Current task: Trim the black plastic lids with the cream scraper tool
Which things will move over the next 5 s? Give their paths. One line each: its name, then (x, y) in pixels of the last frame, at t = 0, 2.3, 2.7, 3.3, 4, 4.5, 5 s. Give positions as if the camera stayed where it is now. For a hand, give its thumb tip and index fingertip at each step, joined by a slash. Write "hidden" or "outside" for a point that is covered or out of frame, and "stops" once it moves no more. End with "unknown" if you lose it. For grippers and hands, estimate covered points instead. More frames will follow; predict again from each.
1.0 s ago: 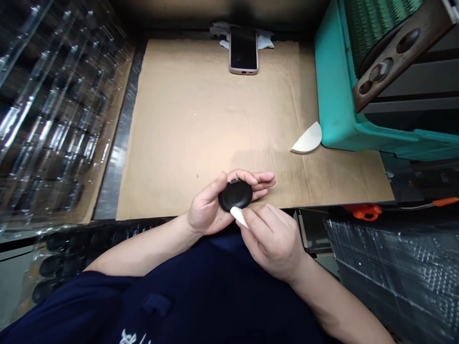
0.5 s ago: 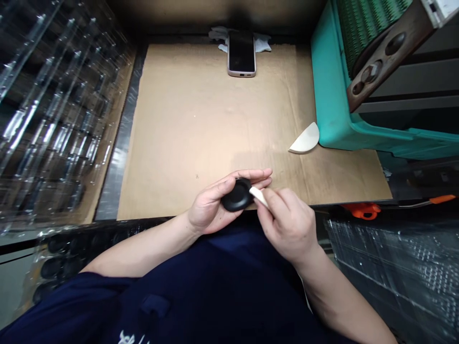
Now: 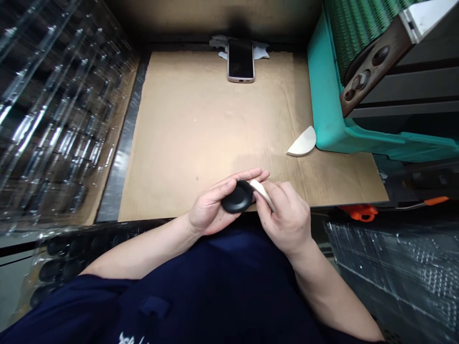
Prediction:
cream half-moon scraper: (262, 193) hidden hidden (339, 194) (312, 182) (309, 182) (305, 185)
black plastic lid: (237, 197) outside hidden hidden hidden hidden hidden
black plastic lid: hidden hidden hidden hidden outside hidden (224, 163)
left hand: (236, 179)/(260, 172) (89, 342)/outside (116, 268)/(119, 264) (350, 53)/(397, 25) outside outside (206, 167)/(232, 156)

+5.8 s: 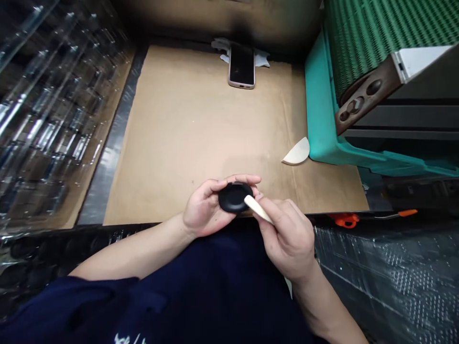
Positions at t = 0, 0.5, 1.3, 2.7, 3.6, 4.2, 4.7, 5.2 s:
cream half-moon scraper: (257, 208) (249, 203) (243, 213) (259, 200) (244, 207) (233, 205) (226, 216) (233, 223)
left hand: (227, 179)/(256, 180) (229, 182)/(257, 177) (227, 179)/(253, 172) (232, 184)/(261, 182) (224, 180)/(246, 179) (223, 170)/(246, 191) (224, 168)/(250, 192) (213, 164)/(248, 192)
right hand: (263, 217)/(254, 199) (251, 207)/(248, 198) (244, 216)/(241, 201) (258, 203)/(258, 190) (243, 215)/(241, 203) (234, 214)/(233, 200) (236, 218)/(229, 205) (236, 228)/(232, 214)

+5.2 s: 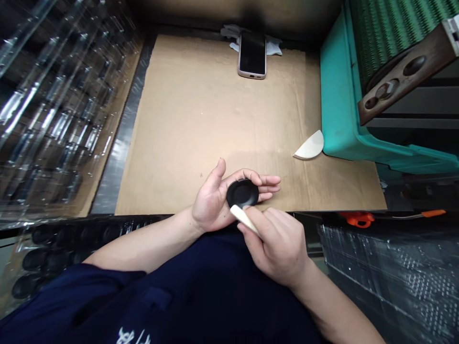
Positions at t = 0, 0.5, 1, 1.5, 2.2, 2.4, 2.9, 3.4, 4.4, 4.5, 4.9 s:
cream half-moon scraper: (243, 218) (238, 210) (242, 202) (247, 217) (246, 199) (239, 206) (242, 205) (232, 216) (238, 208) (232, 213) (231, 229)
left hand: (223, 157)/(259, 186) (228, 159)/(260, 187) (231, 162)/(262, 189) (223, 158)/(258, 187) (233, 163)/(264, 194) (232, 162)/(263, 193) (232, 161)/(262, 193) (230, 160)/(262, 192) (222, 158)/(256, 192) (222, 158)/(256, 192) (221, 156)/(260, 183)
right hand: (245, 223)/(242, 208) (242, 213)/(240, 200) (247, 209)/(244, 194) (246, 221)/(244, 206) (249, 206)/(245, 191) (245, 212)/(239, 197) (247, 212)/(243, 198) (242, 219)/(235, 207) (239, 216)/(238, 200) (237, 217)/(235, 204) (238, 233)/(230, 217)

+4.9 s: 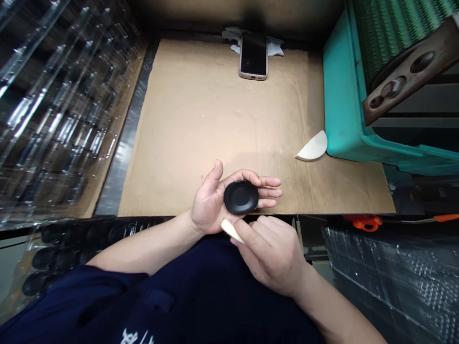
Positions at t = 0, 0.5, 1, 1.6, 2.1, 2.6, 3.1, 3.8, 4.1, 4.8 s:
cream half-moon scraper: (232, 231) (245, 215) (247, 210) (270, 215) (257, 211) (253, 224) (233, 233) (250, 224) (245, 252) (266, 210)
left hand: (221, 157)/(260, 185) (243, 180)/(278, 179) (245, 186)/(279, 180) (242, 183)/(277, 178) (243, 184)/(279, 178) (243, 185)/(278, 180) (244, 183)/(278, 177) (241, 187)/(277, 178) (239, 183)/(276, 177) (239, 185)/(272, 178)
right hand: (238, 235)/(231, 219) (258, 219)/(250, 209) (258, 216)/(250, 204) (270, 221)/(264, 207) (266, 216)/(259, 204) (260, 226)/(248, 217) (244, 236)/(230, 228) (254, 228)/(245, 216) (245, 254)/(234, 249) (272, 217)/(265, 203)

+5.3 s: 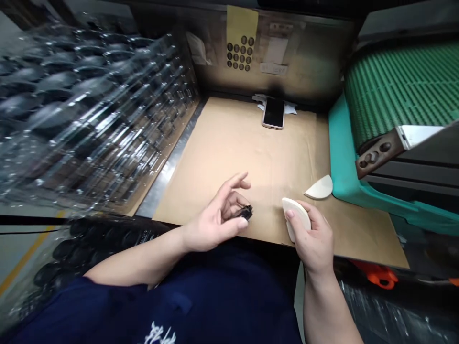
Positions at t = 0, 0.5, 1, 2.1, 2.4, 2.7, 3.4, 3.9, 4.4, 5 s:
black plastic lid: (244, 213) (226, 214) (225, 215) (208, 194) (78, 158) outside hidden hidden hidden hidden
black plastic lid: hidden hidden hidden hidden hidden hidden hidden outside outside (270, 220)
left hand: (244, 223)/(246, 174) (235, 241)/(221, 180) (206, 181)/(252, 196) (219, 205)/(219, 186) (112, 173)/(67, 101) outside (351, 145)/(415, 100) outside outside (252, 189)/(278, 202)

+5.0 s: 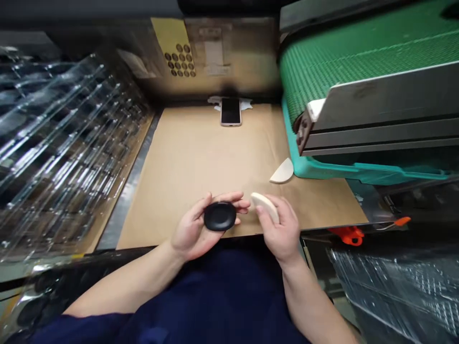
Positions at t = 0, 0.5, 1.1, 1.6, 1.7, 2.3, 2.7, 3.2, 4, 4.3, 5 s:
cream half-moon scraper: (265, 206) (220, 227) (228, 227) (216, 224) (211, 232) (205, 236) (213, 233) (211, 227) (221, 232) (229, 224) (231, 219)
black plastic lid: (219, 216) (212, 217) (209, 219) (203, 215) (202, 215) (206, 215) (202, 212) (202, 212) (203, 212) (208, 213) (212, 217)
left hand: (211, 190)/(239, 195) (216, 202)/(241, 198) (214, 205)/(238, 197) (196, 193)/(226, 211) (195, 193)/(225, 211) (195, 195)/(228, 211) (191, 192)/(221, 208) (192, 194)/(222, 209) (206, 197)/(220, 202) (209, 197)/(233, 195) (215, 198)/(239, 198)
right hand: (260, 207)/(261, 198) (225, 231)/(219, 219) (225, 230)/(223, 219) (217, 231)/(214, 221) (216, 233)/(211, 224) (214, 239)/(207, 229) (215, 233)/(211, 224) (214, 233)/(211, 224) (224, 235)/(221, 224) (230, 229)/(228, 219) (233, 219)/(232, 210)

